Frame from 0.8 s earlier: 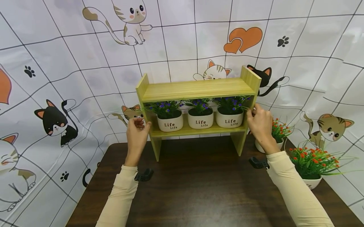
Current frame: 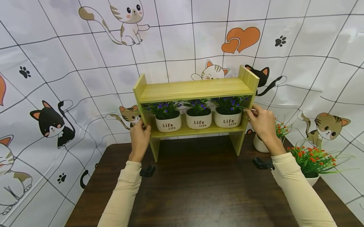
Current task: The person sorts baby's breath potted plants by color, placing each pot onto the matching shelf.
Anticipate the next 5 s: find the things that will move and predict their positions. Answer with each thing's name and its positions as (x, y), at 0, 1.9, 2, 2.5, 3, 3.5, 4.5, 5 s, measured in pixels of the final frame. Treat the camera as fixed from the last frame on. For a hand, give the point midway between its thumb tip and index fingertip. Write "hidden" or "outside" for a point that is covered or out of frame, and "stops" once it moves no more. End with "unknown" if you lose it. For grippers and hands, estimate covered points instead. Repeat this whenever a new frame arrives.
white pot with orange baby's breath: (308, 168) (308, 168) (308, 168) (301, 169) (302, 171) (298, 167) (283, 127) (259, 107)

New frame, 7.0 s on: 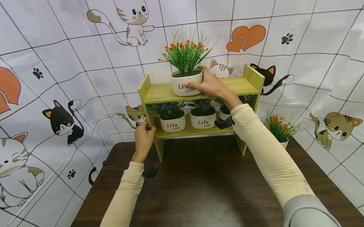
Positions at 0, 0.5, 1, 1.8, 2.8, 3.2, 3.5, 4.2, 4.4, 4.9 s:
white pot with orange baby's breath: (279, 135) (279, 135) (279, 135) (279, 135) (279, 135) (279, 135) (279, 135) (279, 135) (275, 135) (271, 136)
right hand: (190, 75) (190, 76) (196, 70) (242, 76) (282, 109) (287, 128) (289, 137) (284, 140) (279, 140) (275, 143)

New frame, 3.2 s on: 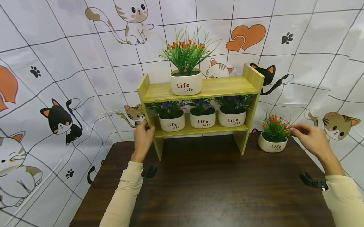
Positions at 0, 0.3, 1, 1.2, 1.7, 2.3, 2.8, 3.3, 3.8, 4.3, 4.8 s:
white pot with orange baby's breath: (274, 137) (274, 137) (274, 137) (274, 136) (271, 138) (270, 140) (270, 141) (270, 140) (273, 135) (276, 129) (274, 124)
right hand: (286, 128) (288, 137) (283, 140) (278, 140) (274, 142) (274, 143) (273, 142) (273, 141) (276, 136) (277, 130) (277, 125)

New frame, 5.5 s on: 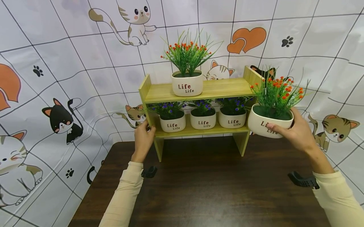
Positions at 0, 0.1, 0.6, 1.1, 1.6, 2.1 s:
white pot with orange baby's breath: (272, 112) (271, 109) (259, 96) (246, 79) (234, 68) hidden
right hand: (272, 118) (270, 116) (257, 101) (245, 84) (236, 71) unknown

